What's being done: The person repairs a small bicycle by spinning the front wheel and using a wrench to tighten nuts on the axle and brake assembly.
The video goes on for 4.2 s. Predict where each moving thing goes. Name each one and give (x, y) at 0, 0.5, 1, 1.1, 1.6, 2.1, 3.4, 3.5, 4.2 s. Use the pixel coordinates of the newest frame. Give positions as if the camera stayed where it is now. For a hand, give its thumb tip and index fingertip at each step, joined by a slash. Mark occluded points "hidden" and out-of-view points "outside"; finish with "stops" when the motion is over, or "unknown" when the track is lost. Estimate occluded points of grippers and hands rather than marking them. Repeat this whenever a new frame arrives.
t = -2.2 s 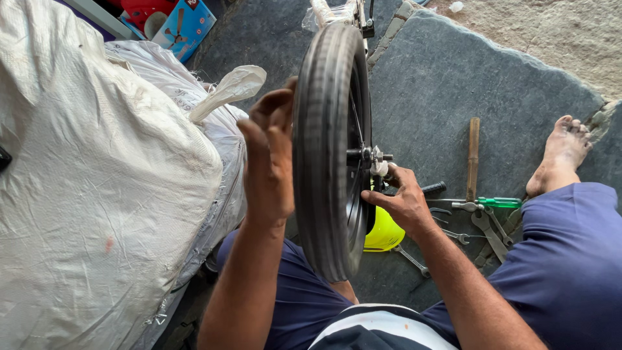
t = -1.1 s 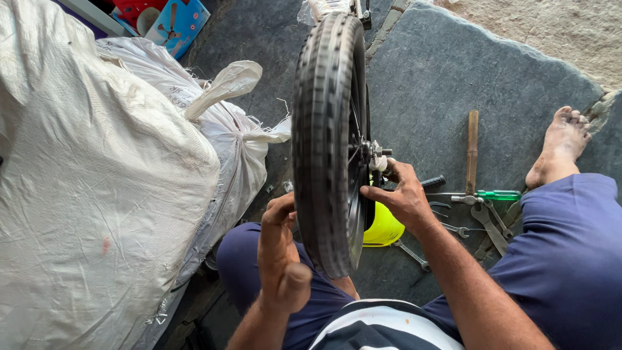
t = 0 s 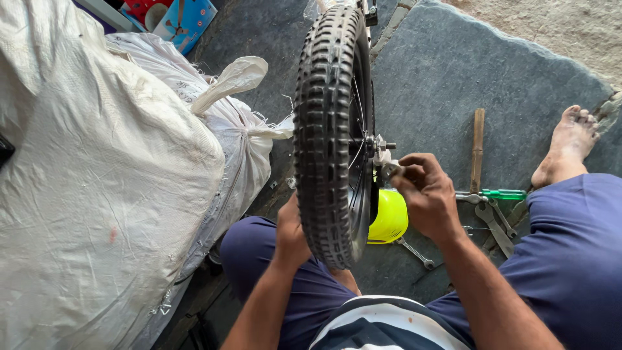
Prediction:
small round metal spoke wrench: (392, 170) (358, 196) hidden hidden hidden hidden (364, 198) (355, 196) hidden
left hand: (316, 208)/(327, 198) (306, 185)/(336, 185) (334, 196)/(340, 195) (337, 198)/(340, 195) (347, 191)/(351, 187) (354, 216)/(351, 202) (315, 182)/(333, 182) (308, 178)/(331, 180) (329, 185)/(339, 185)
right hand: (394, 181)/(397, 167) (363, 195)/(353, 184) (362, 191)/(352, 180) (363, 196)/(350, 183) (376, 225)/(365, 186) (358, 265)/(357, 223) (368, 210)/(370, 188) (358, 208)/(360, 189) (363, 239)/(360, 204)

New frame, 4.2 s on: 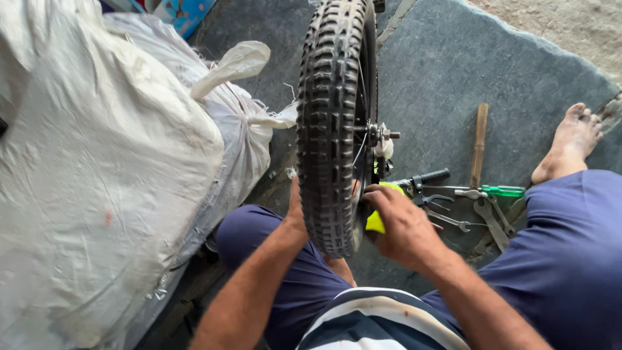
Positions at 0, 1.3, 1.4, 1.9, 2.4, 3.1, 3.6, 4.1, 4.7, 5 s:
bicycle front wheel with black knobby tire: (336, 126) (327, 131) (326, 129) (341, 130) (334, 140) (330, 136) (327, 127) stops
left hand: (337, 176)/(347, 176) (348, 186)/(352, 171) (352, 183)/(353, 166) (284, 147)/(305, 116) (276, 165)/(318, 137) (265, 166)/(290, 172) (265, 85)/(326, 61) (277, 180)/(310, 175) (243, 120)/(300, 99) (277, 208)/(299, 191)
right hand: (369, 231)/(367, 196) (365, 211)/(361, 193) (358, 201)/(356, 185) (348, 200)/(354, 175) (385, 181)/(382, 164) (369, 173)/(390, 144) (363, 175)/(377, 149) stops

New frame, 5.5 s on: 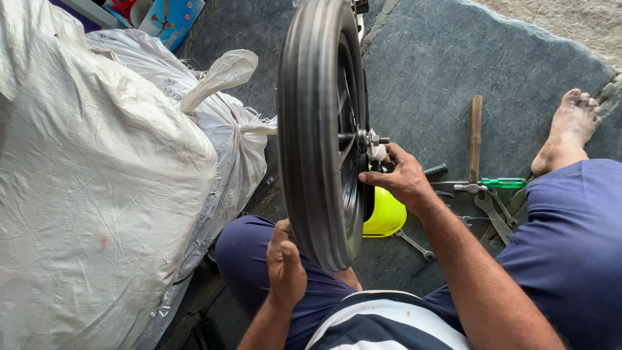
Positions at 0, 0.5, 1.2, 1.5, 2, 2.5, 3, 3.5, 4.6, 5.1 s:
small round metal spoke wrench: hidden hidden (360, 186) (354, 185) hidden hidden hidden hidden (351, 196) (347, 192)
left hand: (285, 245)/(308, 223) (311, 250)/(321, 224) (310, 184)/(339, 176) (308, 186)/(333, 184) (304, 175)/(330, 177) (309, 174)/(332, 180) (337, 184)/(350, 180) (328, 206)/(341, 191) (301, 176)/(335, 173) (335, 202)/(340, 186)
right hand: (361, 179)/(371, 150) (367, 177)/(381, 150) (364, 188)/(362, 176) (356, 181)/(359, 172) (352, 195)/(351, 180) (358, 183)/(355, 173) (368, 209)/(361, 188) (360, 245)/(353, 218) (353, 194)/(348, 183) (359, 201)/(351, 185)

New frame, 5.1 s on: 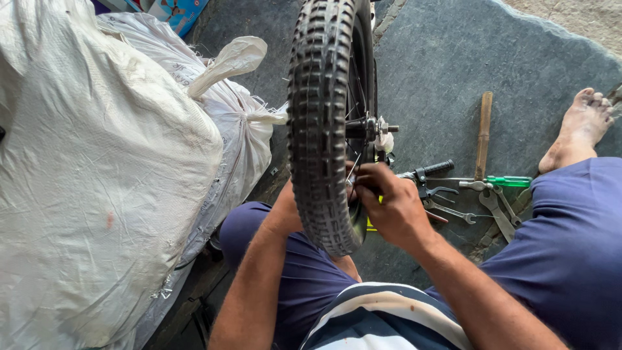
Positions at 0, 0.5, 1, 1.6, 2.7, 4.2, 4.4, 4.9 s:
bicycle front wheel with black knobby tire: (330, 122) (333, 122) (348, 138) (332, 130) (321, 125) (335, 123) (318, 123) (344, 123)
left hand: (339, 191)/(345, 175) (328, 202)/(340, 190) (352, 195)/(354, 184) (289, 157)/(304, 94) (247, 72)/(307, 43) (269, 178)/(289, 162) (249, 104)/(276, 71) (275, 188)/(302, 180)
right hand: (363, 191)/(356, 175) (367, 250)/(360, 214) (363, 208)/(359, 186) (361, 180)/(363, 170) (367, 171)/(387, 141) (369, 171)/(382, 144) (367, 172)/(382, 145) (367, 171)/(377, 149)

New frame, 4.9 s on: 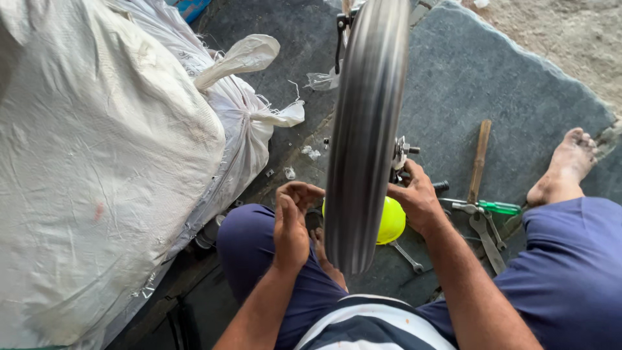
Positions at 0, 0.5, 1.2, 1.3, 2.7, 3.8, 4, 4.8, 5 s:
left hand: (288, 193)/(313, 187) (308, 245)/(323, 213) (321, 206)/(339, 184) (324, 191)/(338, 177) (361, 181)/(362, 179) (348, 191)/(358, 187) (352, 198)/(363, 182) (353, 211)/(365, 188) (345, 212)/(362, 195)
right hand: (377, 186)/(387, 164) (377, 184)/(388, 162) (385, 181)/(403, 158) (394, 178)/(408, 159) (383, 231)/(380, 191) (374, 274)/(373, 225) (374, 273)/(372, 226) (371, 284)/(373, 239) (369, 289)/(371, 242)

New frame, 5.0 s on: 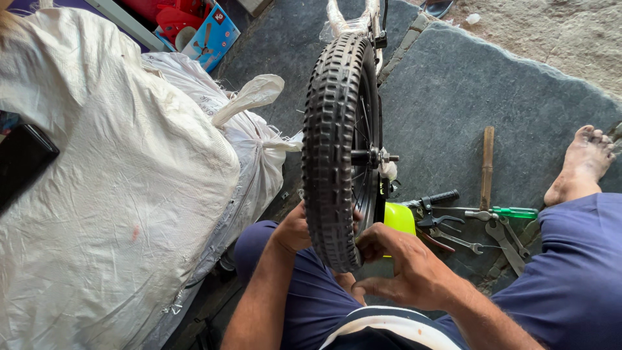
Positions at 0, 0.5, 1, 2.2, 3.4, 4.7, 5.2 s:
bicycle front wheel with black knobby tire: (340, 154) (339, 157) (340, 163) (334, 150) (333, 146) (334, 148) (330, 144)
left hand: (331, 222)/(348, 205) (339, 224)/(352, 204) (340, 221)/(348, 210) (296, 207)/(315, 193) (289, 207)/(317, 189) (283, 230)/(305, 214) (309, 266)/(318, 229)
right hand: (355, 293)/(358, 248) (362, 303)/(354, 251) (360, 222)/(355, 204) (399, 178)/(402, 172) (365, 193)/(383, 168) stops

